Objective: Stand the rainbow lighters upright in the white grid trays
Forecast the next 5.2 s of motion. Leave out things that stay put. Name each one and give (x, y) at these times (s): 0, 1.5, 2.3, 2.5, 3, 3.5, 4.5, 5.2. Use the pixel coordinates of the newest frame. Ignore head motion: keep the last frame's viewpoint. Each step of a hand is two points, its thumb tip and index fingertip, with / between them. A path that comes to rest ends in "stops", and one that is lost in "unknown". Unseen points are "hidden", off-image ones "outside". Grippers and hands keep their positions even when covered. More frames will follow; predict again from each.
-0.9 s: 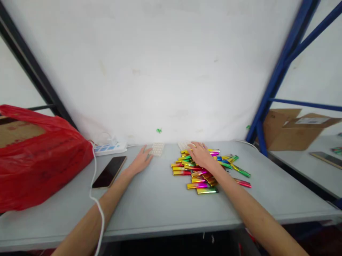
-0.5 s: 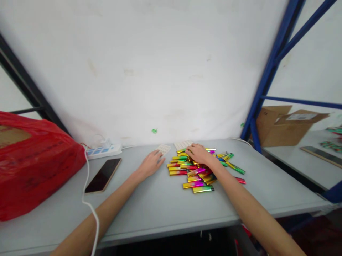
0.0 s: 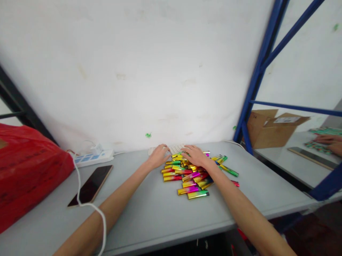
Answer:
white grid tray: (176, 149) (157, 173) (157, 174) (155, 174) (154, 174) (153, 176) (158, 177) (156, 176)
red and gold lighter: hidden (182, 141) (159, 158) (159, 160) (145, 166) (143, 166) stops
green and gold lighter: hidden hidden hidden hidden hidden hidden (180, 166) (176, 155)
left hand: (169, 155)/(170, 152) (147, 182)/(149, 170) (151, 185)/(149, 164) (150, 186)/(148, 170) stops
right hand: (182, 155)/(181, 151) (186, 140)/(187, 142) (156, 156)/(165, 165) (158, 158)/(164, 166) (145, 163)/(151, 169) (145, 172)/(149, 169) (174, 167)/(174, 166) (171, 154)/(172, 155)

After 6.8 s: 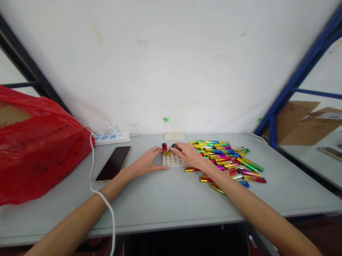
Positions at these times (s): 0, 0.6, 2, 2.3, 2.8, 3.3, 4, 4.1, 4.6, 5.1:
green and gold lighter: (172, 149) (165, 151) stops
green and gold lighter: hidden hidden (204, 141) (198, 137) (179, 146) (179, 149) (173, 148) (174, 151) (166, 154) (166, 153)
right hand: (170, 150)/(173, 153) (166, 152)/(172, 152) (205, 144)/(202, 143) (199, 138)/(196, 136) (175, 141)/(174, 149) (178, 138)/(181, 156) (171, 146)/(169, 151) (167, 151)/(169, 152) (164, 155)/(165, 152) (163, 154)/(166, 152)

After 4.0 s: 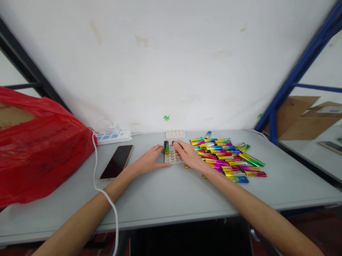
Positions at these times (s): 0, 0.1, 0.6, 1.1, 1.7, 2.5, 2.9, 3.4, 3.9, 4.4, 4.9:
green and gold lighter: (175, 145) (176, 148) (169, 151) (168, 151) (167, 149) (167, 149) (167, 149) (167, 149) (167, 149) (167, 149) hidden
green and gold lighter: hidden hidden hidden hidden (194, 148) (191, 141) (191, 142) (189, 143) (181, 145) (168, 154) (167, 152)
right hand: (173, 143)/(171, 149) (169, 148)/(171, 149) (166, 152)/(167, 150) (165, 152)/(167, 149) (190, 149)/(189, 149) (187, 140)/(187, 138) (187, 136)/(187, 144) (182, 140)/(191, 149) (176, 144)/(178, 152) (164, 156)/(169, 155) (195, 140)/(192, 135)

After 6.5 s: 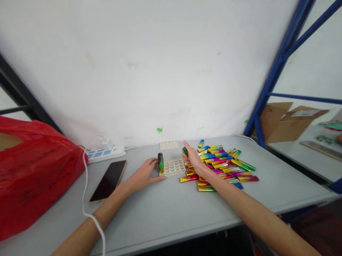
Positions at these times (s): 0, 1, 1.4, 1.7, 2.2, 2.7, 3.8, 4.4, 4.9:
green and gold lighter: (185, 151) (165, 167) (161, 168) (161, 167) (161, 168) (161, 168) (158, 170) stops
magenta and gold lighter: hidden (190, 154) (190, 154) (190, 154) (190, 154) (190, 154) (190, 146) (187, 145) (186, 150)
right hand: (181, 142)/(186, 156) (164, 163)/(170, 168) (158, 170)/(161, 169) (159, 170)/(160, 168) (159, 168)/(162, 167) (161, 169)/(166, 168) (187, 141)/(192, 145) (181, 143)/(182, 149) (178, 147)/(184, 156)

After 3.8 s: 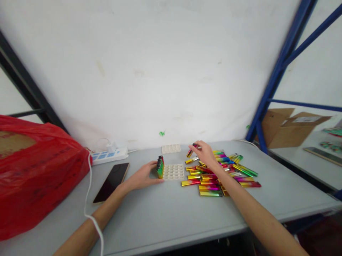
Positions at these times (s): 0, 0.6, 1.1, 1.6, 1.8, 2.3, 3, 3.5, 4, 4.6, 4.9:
magenta and gold lighter: (192, 149) (188, 149) (187, 154) (174, 161) (172, 162) stops
silver and gold lighter: hidden hidden hidden hidden hidden hidden (185, 151) (182, 159) (185, 155) (178, 158) (173, 164)
left hand: (163, 181)/(163, 166) (171, 181)/(168, 162) stops
right hand: (189, 145)/(194, 149) (183, 146)/(184, 153) (180, 151)/(186, 159) (171, 158)/(174, 164) (171, 161)/(173, 162) (187, 159)/(182, 156) (184, 150)/(185, 152) (179, 153)/(178, 157) (178, 153)/(187, 162) (176, 158)/(178, 164) (171, 163)/(177, 168)

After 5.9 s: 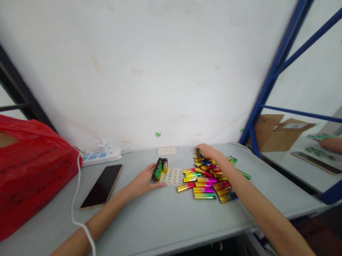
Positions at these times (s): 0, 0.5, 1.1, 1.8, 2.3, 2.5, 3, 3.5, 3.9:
blue and gold lighter: (198, 150) (190, 143) (182, 154) (182, 160) (178, 163) (181, 161) (169, 166) (164, 167) (165, 169)
right hand: (201, 151)/(195, 150) (187, 145)/(187, 144) (178, 151)/(179, 155) (178, 153)/(183, 165) (175, 154)/(179, 169) (178, 154)/(180, 166) (166, 167)/(172, 170) (161, 170)/(166, 170) (193, 156)/(189, 155)

